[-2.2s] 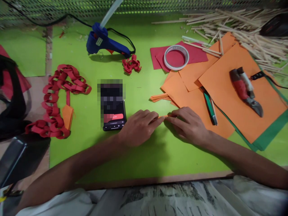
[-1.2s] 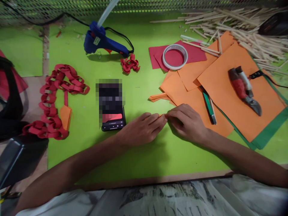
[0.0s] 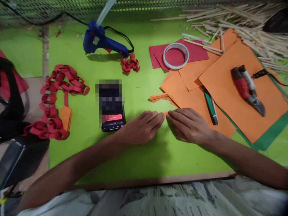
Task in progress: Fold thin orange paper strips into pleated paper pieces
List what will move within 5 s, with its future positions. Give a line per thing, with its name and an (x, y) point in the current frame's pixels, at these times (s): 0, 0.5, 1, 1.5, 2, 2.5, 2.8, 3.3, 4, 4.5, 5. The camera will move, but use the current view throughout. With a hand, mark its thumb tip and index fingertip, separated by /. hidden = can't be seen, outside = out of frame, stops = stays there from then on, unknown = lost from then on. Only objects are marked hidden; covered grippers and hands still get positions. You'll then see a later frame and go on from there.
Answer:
narrow folded orange paper strip: (164, 114) (163, 114) (160, 115) (159, 115) stops
left hand: (156, 125)/(165, 118) (157, 125)/(164, 118) (150, 120)/(156, 118) (145, 117)/(152, 116) (149, 118)/(153, 115) (146, 115)/(150, 114) (156, 127)/(161, 119) (163, 138)/(160, 121) (163, 139)/(158, 120) (162, 138)/(156, 120) (162, 138)/(159, 120)
right hand: (172, 125)/(166, 120) (172, 126)/(165, 121) (171, 127)/(163, 120) (172, 127)/(164, 120) (172, 127)/(163, 119) (171, 126)/(161, 118) stops

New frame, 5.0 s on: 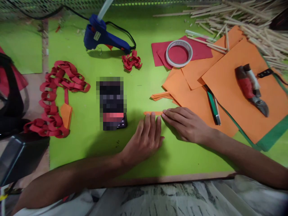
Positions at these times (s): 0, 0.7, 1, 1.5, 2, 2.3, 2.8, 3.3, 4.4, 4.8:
left hand: (163, 137)/(161, 119) (163, 137)/(163, 119) (164, 138)/(164, 120) (165, 139)/(170, 121) (166, 138)/(171, 121) (166, 138)/(171, 122) (165, 138)/(170, 123) (162, 136)/(166, 123) (160, 134)/(162, 118) (157, 132)/(151, 116)
right hand: (174, 127)/(162, 117) (174, 127)/(162, 118) (176, 126)/(164, 118) (179, 124)/(170, 117) (180, 125)/(171, 119) (181, 125)/(170, 119) (180, 126)/(170, 120) (179, 127)/(169, 120) (174, 127)/(163, 119) (181, 127)/(170, 120)

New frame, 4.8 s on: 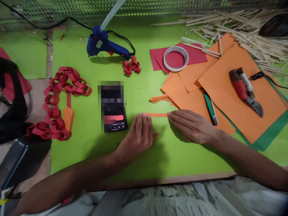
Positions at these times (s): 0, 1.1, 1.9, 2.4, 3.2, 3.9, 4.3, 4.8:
narrow folded orange paper strip: (158, 115) (159, 115) (159, 115) (154, 110) (154, 112) (155, 115) (154, 114) (161, 102)
orange paper sheet: (191, 104) (191, 104) (191, 104) (197, 107) (207, 110) stops
left hand: (157, 134)/(150, 118) (162, 137)/(160, 120) (153, 128)/(150, 118) (149, 116)/(151, 113) (150, 115)/(150, 115) (152, 117)/(150, 118) (146, 115)/(148, 114) (153, 105)/(154, 105)
right hand: (180, 128)/(168, 122) (177, 127)/(169, 122) (175, 127)/(168, 121) (179, 108)/(176, 99) (199, 97)/(191, 81) (199, 97)/(190, 82) stops

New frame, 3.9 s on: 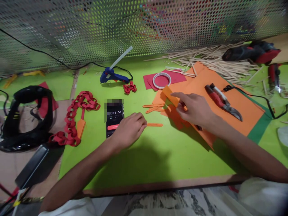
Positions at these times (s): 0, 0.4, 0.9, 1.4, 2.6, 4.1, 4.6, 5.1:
narrow folded orange paper strip: (151, 125) (151, 123) (154, 113) (154, 106) (151, 105) stops
orange paper strip: hidden hidden hidden hidden (176, 127) (154, 121) (154, 115) (155, 122)
left hand: (146, 124)/(145, 126) (141, 123)/(143, 123) (145, 114)/(146, 115) (149, 106)/(149, 106) (170, 126)/(175, 124) (149, 122)/(148, 120) (143, 116)/(141, 109) (153, 127)/(153, 124)
right hand: (181, 106)/(172, 96) (180, 106)/(172, 96) (180, 107)/(172, 96) (181, 106)/(173, 95) (181, 106)/(172, 96) (163, 116)/(160, 113) (165, 112)/(163, 109) (161, 119)/(160, 117)

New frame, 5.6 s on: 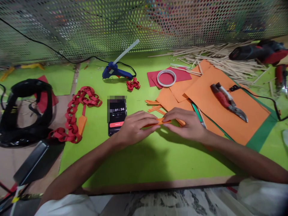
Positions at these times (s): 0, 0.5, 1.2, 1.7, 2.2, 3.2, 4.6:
orange paper strip: (161, 121) (161, 119) (160, 109) (159, 119) (158, 121) (163, 121) (163, 123)
left hand: (159, 127)/(160, 124) (159, 125)/(159, 122) (152, 115)/(149, 113) (162, 126)/(161, 116) (161, 124)/(161, 120) (163, 125)/(161, 123) (164, 128)/(161, 126)
right hand: (166, 126)/(163, 122) (168, 123)/(165, 120) (173, 112)/(173, 111) (168, 124)/(164, 122) (166, 125)/(164, 118) (165, 124)/(167, 121) (165, 125)/(166, 122)

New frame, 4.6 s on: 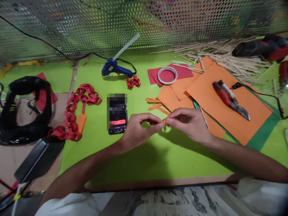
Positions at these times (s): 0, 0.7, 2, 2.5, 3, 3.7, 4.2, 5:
orange paper strip: (164, 121) (156, 118) (163, 112) (163, 113) stops
left hand: (165, 126)/(162, 124) (162, 120)/(159, 118) (155, 115)/(156, 111) (156, 118)/(156, 112) (155, 117)/(156, 113) stops
right hand: (166, 123)/(167, 120) (167, 117)/(170, 116) (175, 108)/(178, 110) (174, 109)/(177, 111) (176, 109)/(179, 112) stops

